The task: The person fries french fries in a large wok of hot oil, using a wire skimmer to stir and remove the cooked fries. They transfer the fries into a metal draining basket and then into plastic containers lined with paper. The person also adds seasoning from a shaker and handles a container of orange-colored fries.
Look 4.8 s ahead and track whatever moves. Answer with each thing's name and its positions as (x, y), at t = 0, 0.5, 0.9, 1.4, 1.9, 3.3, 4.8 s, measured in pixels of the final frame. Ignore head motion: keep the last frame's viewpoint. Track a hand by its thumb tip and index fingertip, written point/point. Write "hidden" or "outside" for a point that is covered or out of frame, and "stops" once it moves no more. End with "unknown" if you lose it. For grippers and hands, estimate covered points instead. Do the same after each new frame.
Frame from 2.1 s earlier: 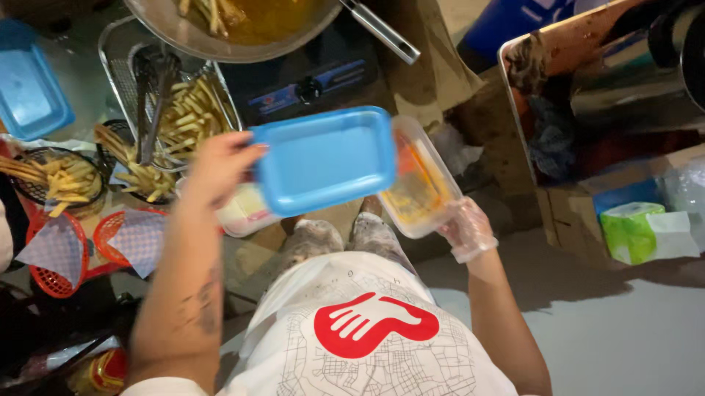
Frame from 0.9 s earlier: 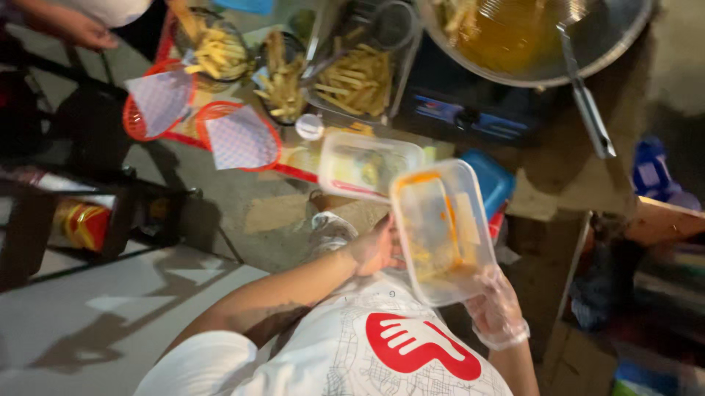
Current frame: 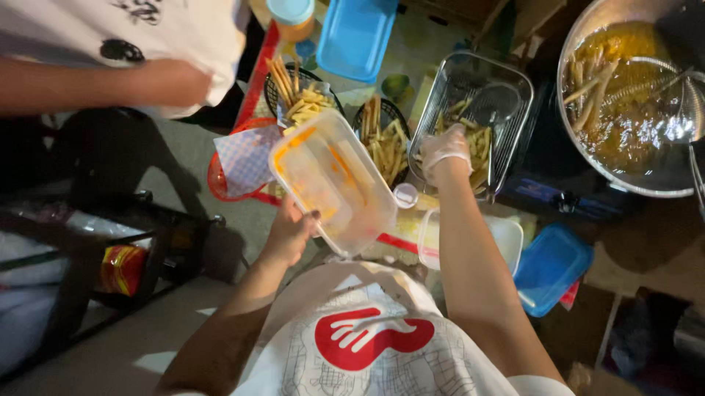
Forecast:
clear plastic tub with orange stains: (332, 183) (331, 163) (332, 170) (329, 176) (334, 177) (328, 173) (347, 160)
metal tongs: (466, 146) (497, 159) (478, 172) (481, 192) (489, 176) (465, 191) (461, 129)
left hand: (318, 211)/(310, 181) (314, 192)/(310, 163) (315, 198)/(312, 172) (313, 205)/(310, 180) (318, 202)/(318, 183) (313, 199)/(310, 177) (330, 176)/(328, 163)
right hand: (434, 156)/(425, 129) (533, 221)/(505, 190) (519, 215)/(495, 192) (530, 235)/(521, 228) (536, 235)/(518, 220) (480, 210)/(473, 220) (469, 161)/(466, 160)

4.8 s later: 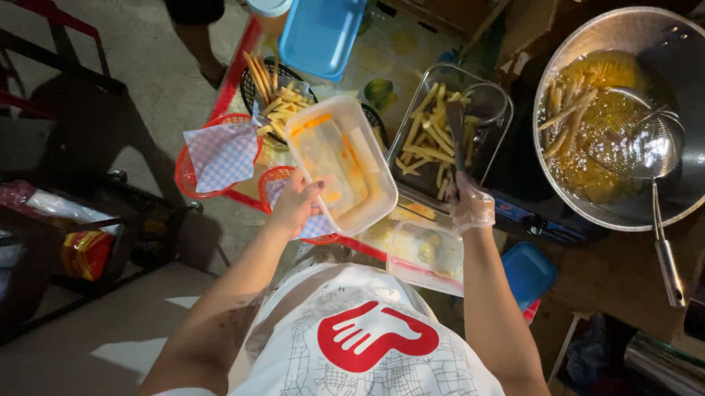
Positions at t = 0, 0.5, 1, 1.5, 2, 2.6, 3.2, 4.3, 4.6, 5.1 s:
clear plastic tub with orange stains: (340, 165) (400, 153) (427, 145) (357, 125) (333, 149) (341, 160) (368, 141) (351, 112) (347, 120) (356, 132)
metal tongs: (457, 143) (496, 141) (484, 161) (467, 200) (460, 175) (452, 140) (470, 150) (524, 159) (500, 180) (461, 184)
portion of french fries: hidden (482, 120) (424, 142) (371, 136) (348, 155) (353, 164) (373, 149) (345, 110) (335, 107) (360, 148)
left hand: (322, 181)/(320, 166) (375, 160)/(374, 150) (398, 155)/(397, 140) (323, 140)/(344, 128) (303, 162)/(324, 153) (312, 169)/(329, 159) (339, 145)/(343, 132) (325, 138)/(334, 130) (315, 135)/(324, 124) (328, 150)/(329, 137)
right hand: (462, 175)/(459, 174) (495, 193)/(492, 193) (483, 207)/(486, 195) (490, 241)/(481, 232) (468, 206)/(469, 210) (457, 166)/(453, 169) (480, 191)/(475, 193) (531, 217)/(526, 210) (511, 223)/(508, 216) (455, 212)/(463, 201)

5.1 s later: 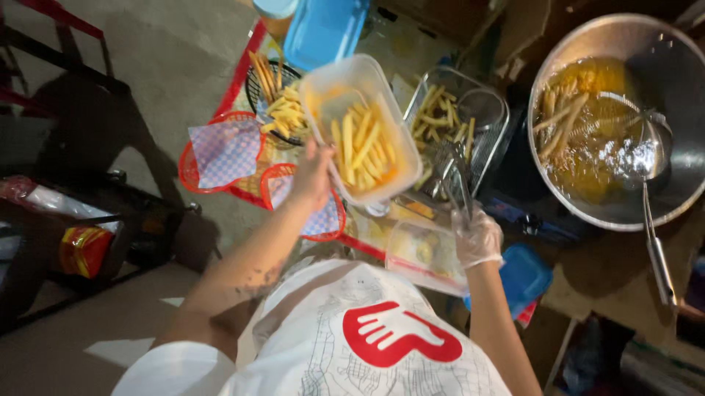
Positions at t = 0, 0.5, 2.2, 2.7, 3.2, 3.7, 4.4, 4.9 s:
clear plastic tub with orange stains: (359, 129) (432, 142) (334, 9) stops
metal tongs: (459, 185) hidden (432, 151) stops
jar of orange seasoning: (277, 19) (277, 19) (277, 19) (277, 19) (277, 19) (290, 71) (311, 155) (368, 196)
round light blue jar lid: (274, 4) (274, 4) (274, 4) (274, 4) (274, 4) (296, 59) (331, 144) (397, 194)
portion of french fries: (361, 146) (438, 151) (322, 16) stops
left hand: (330, 148)/(332, 136) (346, 180)/(351, 160) (226, 177)/(205, 151) (228, 183)/(211, 162) (230, 184)/(213, 164) (209, 216)/(194, 200) (272, 142)/(288, 122) (324, 183)/(364, 183)
right hand: (454, 211)/(462, 202) (485, 163)/(459, 140) outside outside outside (252, 12)/outside (259, 162)/(251, 107) (356, 217)/(355, 158)

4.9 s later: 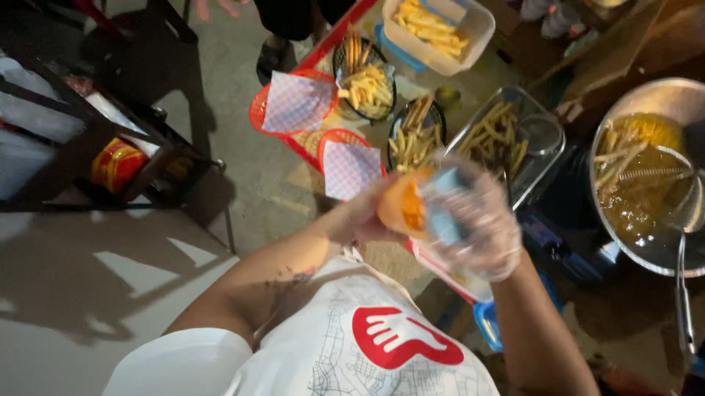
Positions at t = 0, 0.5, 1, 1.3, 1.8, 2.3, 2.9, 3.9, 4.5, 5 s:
jar of orange seasoning: (410, 204) (410, 177) (408, 107) (409, 54) (406, 25) outside (351, 5) (392, 23) (367, 65) outside
round light blue jar lid: (446, 207) (426, 139) (418, 62) (415, 9) outside outside outside (433, 10) (377, 26) outside
small seasoning spoon: hidden (424, 185) (434, 104) (421, 77) (426, 32) outside (465, 32) (392, 2) hidden hidden
left hand: (394, 174)/(427, 186) (379, 154)/(406, 148) (391, 93)/(390, 50) (395, 38)/outside outside outside outside outside outside/(396, 25) outside
right hand: (438, 209)/(447, 155) (475, 189)/(483, 209) (434, 109)/(439, 111) (415, 85)/(414, 90) (428, 41)/(428, 42) (496, 19)/(484, 21) (499, 44)/(487, 47) outside (366, 59)/outside outside

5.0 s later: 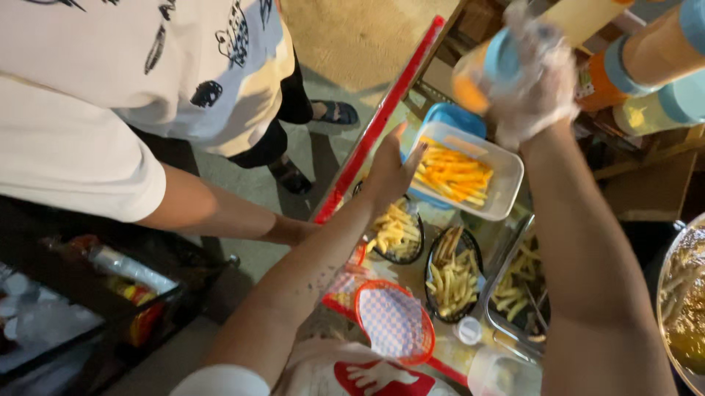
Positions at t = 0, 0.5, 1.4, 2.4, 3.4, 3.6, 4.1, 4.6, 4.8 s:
clear plastic tub with orange stains: (464, 172) (454, 183) (475, 281) outside outside (450, 395) (470, 355) (463, 346) (457, 329)
jar of orange seasoning: (479, 77) (462, 53) hidden hidden hidden hidden hidden hidden hidden
portion of french fries: (453, 173) (441, 184) (463, 292) (403, 388) outside (441, 387) (451, 346) (452, 328) (451, 323)
left hand: (425, 153)/(404, 127) (409, 177)/(396, 180) (333, 378)/(323, 378) outside/(346, 353) (325, 378)/(337, 344) (329, 361)/(330, 333) (319, 370)/(318, 346) stops
right hand: (474, 74)/(513, 18) (495, 65)/(526, 28) (532, 334)/(525, 292) outside/(472, 341) outside/(439, 395) outside outside/(517, 374) outside/(504, 362) (515, 390)/(495, 350)

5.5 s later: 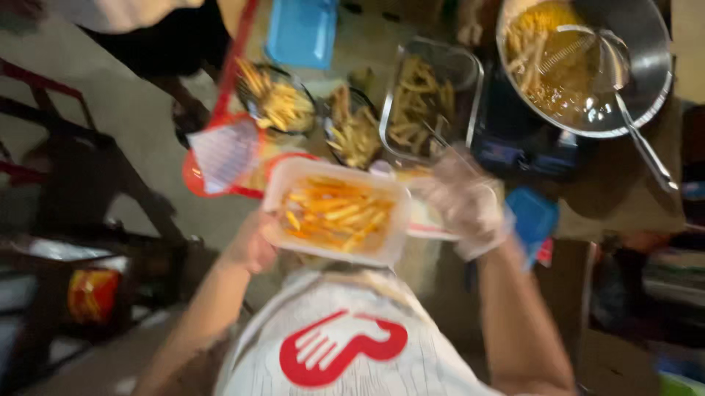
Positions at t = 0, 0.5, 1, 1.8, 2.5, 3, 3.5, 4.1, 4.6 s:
clear plastic tub with orange stains: (336, 210) (349, 192) (354, 196) (353, 192) (350, 192) (341, 189) (349, 192) (392, 203) (387, 182)
wire skimmer: (589, 72) (589, 72) (625, 72) (672, 77) (578, 63) (622, 51) (600, 65) (539, 98) hidden
portion of french fries: (336, 213) (357, 191) (363, 195) (362, 192) (359, 191) (352, 189) (352, 194) (384, 203) (381, 186)
left hand: (270, 208)/(294, 195) (290, 223)/(310, 200) (299, 230)/(318, 201) (298, 226)/(319, 196) (297, 230)/(316, 196) (291, 231)/(315, 198) (295, 232)/(309, 205) (291, 239)/(299, 227) (296, 321)/(293, 331)
right hand: (457, 177)/(481, 145) (604, 212)/(621, 206) (649, 190)/(643, 181) (672, 218)/(682, 204) (626, 168)/(634, 165) (642, 160)/(631, 146) (566, 163)/(597, 140) (443, 198)/(439, 155) (415, 183)/(430, 149)

